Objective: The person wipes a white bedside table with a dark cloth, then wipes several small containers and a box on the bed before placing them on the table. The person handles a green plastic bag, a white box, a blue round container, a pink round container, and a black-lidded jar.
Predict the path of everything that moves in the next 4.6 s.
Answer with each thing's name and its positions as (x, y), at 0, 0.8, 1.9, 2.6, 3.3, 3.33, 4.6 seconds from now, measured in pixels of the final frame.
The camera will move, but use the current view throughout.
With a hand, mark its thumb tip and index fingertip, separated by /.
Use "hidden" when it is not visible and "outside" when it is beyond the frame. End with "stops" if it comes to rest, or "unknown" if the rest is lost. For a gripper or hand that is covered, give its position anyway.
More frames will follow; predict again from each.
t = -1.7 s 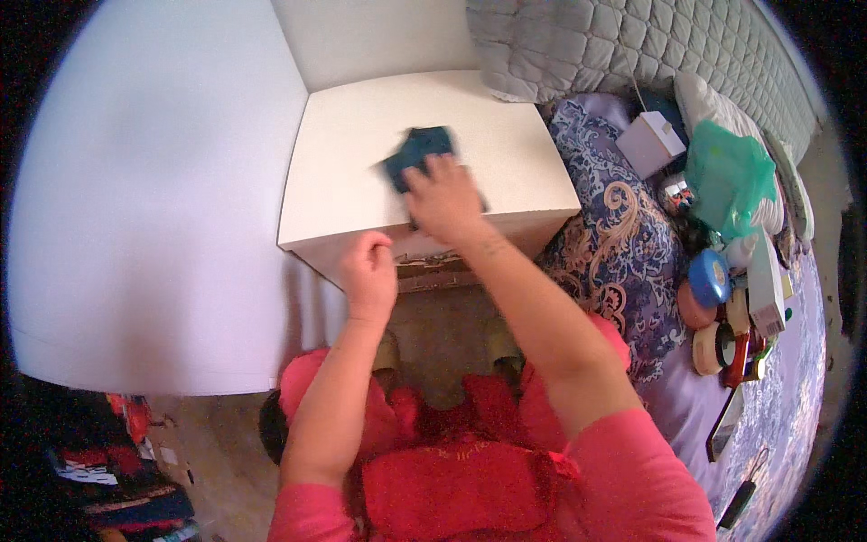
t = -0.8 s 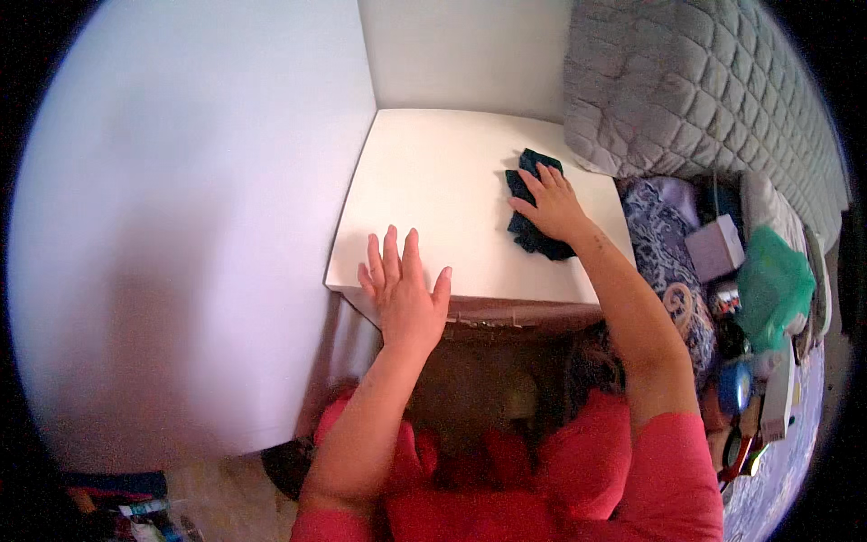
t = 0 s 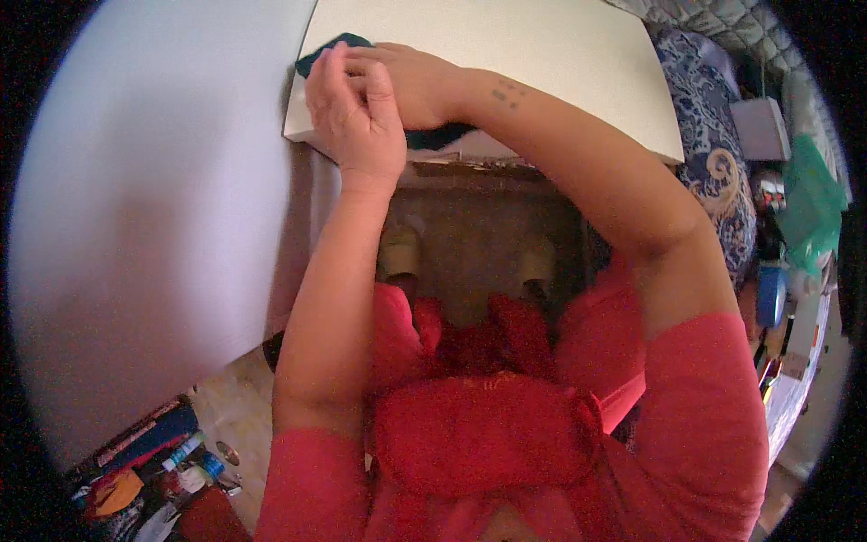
dark teal cloth: (379, 87) (642, 93) (625, 80) outside (334, 29) (330, 35) (581, 97)
left hand: (383, 78)/(345, 54) (436, 126)/(403, 86) (440, 127)/(415, 93) (481, 124)/(428, 75) (354, 88)/(333, 60) (348, 88)/(331, 60) (476, 101)/(467, 92)
right hand: (360, 122)/(336, 98) (622, 67)/(639, 48) (605, 94)/(621, 63) outside (319, 79)/(326, 41) (322, 90)/(321, 52) (572, 120)/(579, 83)

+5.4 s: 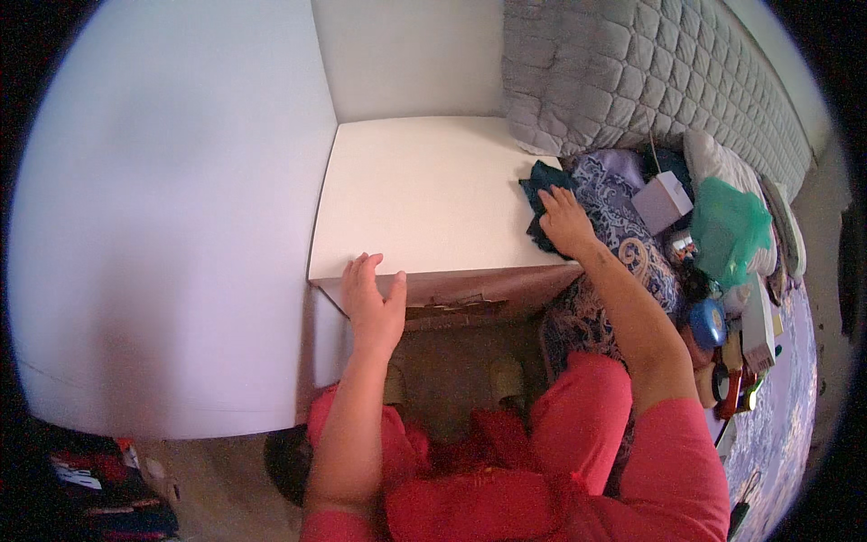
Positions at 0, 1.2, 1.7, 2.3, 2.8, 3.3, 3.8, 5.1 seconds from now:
dark teal cloth: (549, 203) (481, 244) (489, 222) (457, 149) (451, 128) (455, 152) (478, 218) (478, 224)
left hand: (404, 275)/(381, 256) (499, 270)/(484, 245) (487, 226)/(472, 205) (453, 149)/(441, 138) (446, 124)/(436, 115) (450, 156)/(438, 141) (457, 240)/(462, 205) (451, 262)/(457, 226)
right hand: (541, 218)/(539, 195) (513, 271)/(494, 249) (489, 236)/(486, 209) (458, 158)/(454, 140) (451, 134)/(449, 118) (457, 163)/(453, 145) (476, 238)/(476, 204) (552, 425)/(539, 423)

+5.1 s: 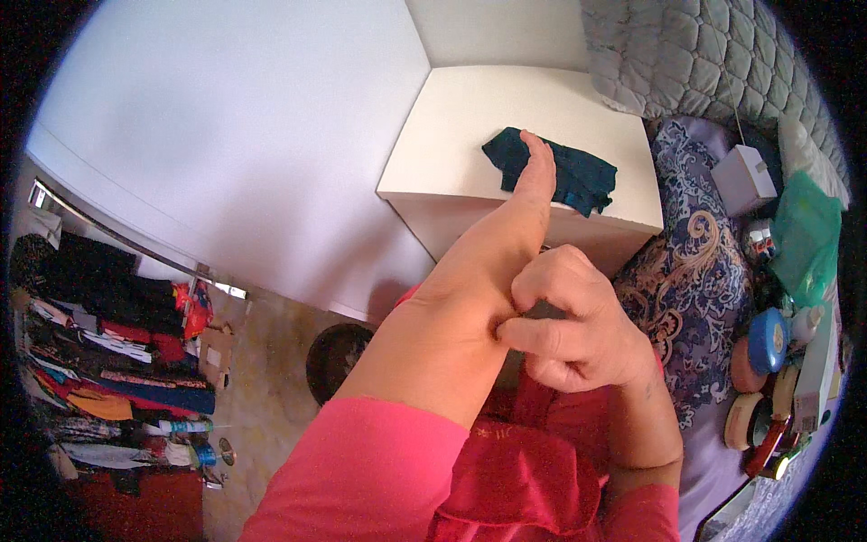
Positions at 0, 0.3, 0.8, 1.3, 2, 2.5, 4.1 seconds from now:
dark teal cloth: (553, 169) (553, 169) (553, 168) (553, 170) (553, 170) (555, 169) (599, 143)
left hand: (521, 202)/(532, 167) (521, 203)/(531, 168) (521, 202)/(528, 169) (522, 202)/(528, 169) (514, 205)/(516, 173) (532, 191)/(534, 159) unknown
right hand: (526, 354)/(503, 338) (529, 338)/(494, 319) (510, 359)/(487, 346) (510, 362)/(479, 350) (491, 360)/(471, 357) (535, 317)/(506, 295) (585, 150)/(592, 131)

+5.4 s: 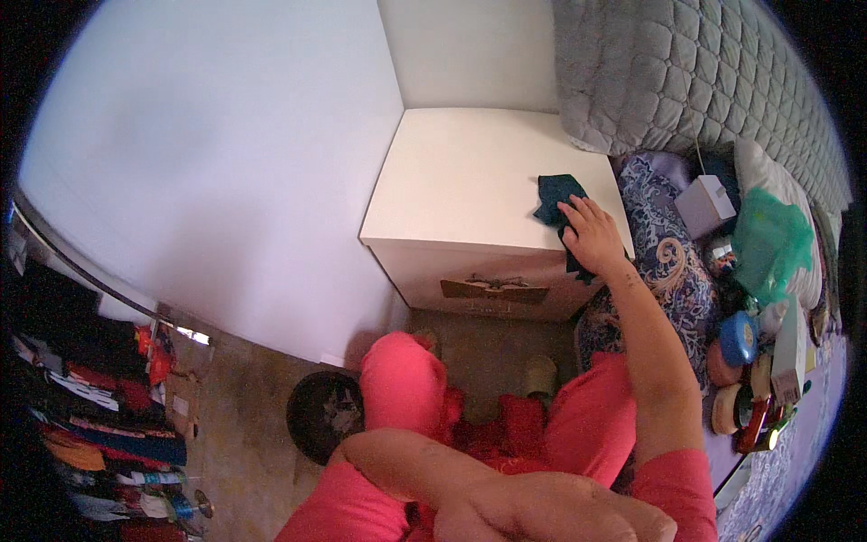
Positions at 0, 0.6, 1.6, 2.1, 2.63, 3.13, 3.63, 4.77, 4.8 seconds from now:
dark teal cloth: (566, 220) (518, 156) (431, 225) (478, 225) (415, 167) (475, 231) (602, 208) (547, 211) (559, 215)
left hand: outside (477, 233)/(459, 211) (392, 204)/(379, 189) (391, 212)/(379, 198) (385, 215)/(376, 201) (392, 215)/(383, 202) (419, 215)/(405, 200) (504, 426)/(519, 358) (495, 431)/(510, 372)
right hand: (570, 231)/(564, 204) (515, 159)/(513, 140) (421, 241)/(407, 222) (485, 240)/(467, 216) (399, 166)/(406, 158) (476, 243)/(461, 222) (600, 217)/(591, 190) (538, 217)/(534, 189) (547, 219)/(543, 191)

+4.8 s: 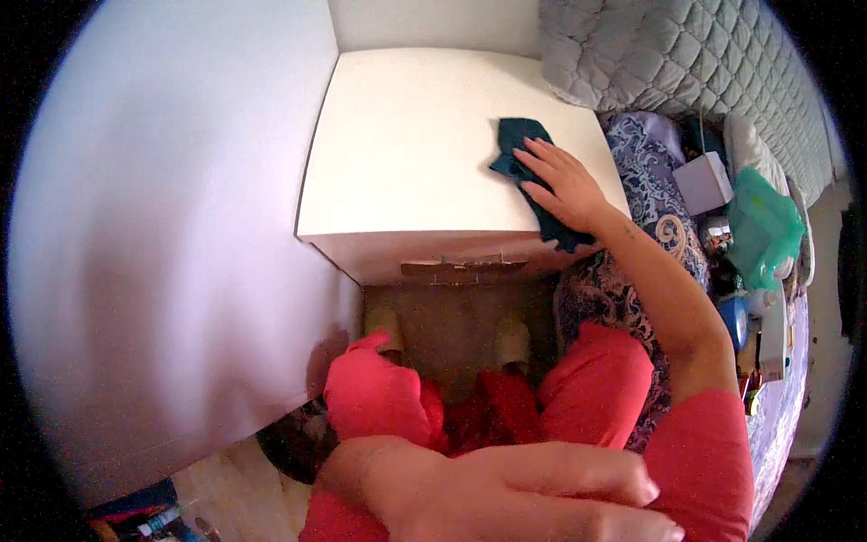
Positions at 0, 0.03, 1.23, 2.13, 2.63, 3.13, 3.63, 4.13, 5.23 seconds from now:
dark teal cloth: (536, 179) (550, 183) (393, 183) (502, 149) (448, 166) (569, 167) (388, 136) (439, 162) (347, 179)
right hand: (526, 186)/(519, 151) (536, 188)/(530, 153) (379, 200)/(367, 165) (486, 144)/(495, 120) (433, 174)/(428, 141) (555, 162)/(561, 137) (375, 137)/(379, 108) (426, 170)/(423, 137) (337, 185)/(340, 150)

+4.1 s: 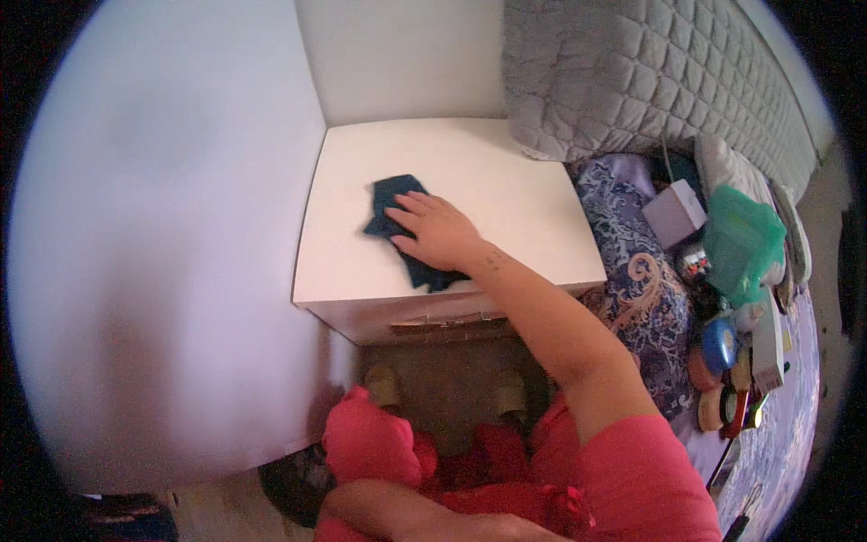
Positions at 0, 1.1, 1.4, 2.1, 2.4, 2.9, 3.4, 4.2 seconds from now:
dark teal cloth: (410, 230) (329, 250) (509, 220) (490, 170) (375, 161) (424, 264) (547, 225) (341, 162)
left hand: outside (291, 273)/(296, 258) (351, 248)/(331, 231) (380, 260)/(351, 237) (383, 258)/(345, 232) (353, 248)/(314, 230) (341, 249)/(328, 251) (366, 251)/(334, 237)
right hand: (398, 239)/(395, 208) (321, 256)/(323, 224) (495, 227)/(496, 196) (470, 170)/(478, 147) (358, 163)/(371, 139) (424, 289)/(403, 255) (543, 242)/(535, 208) (320, 170)/(327, 146)

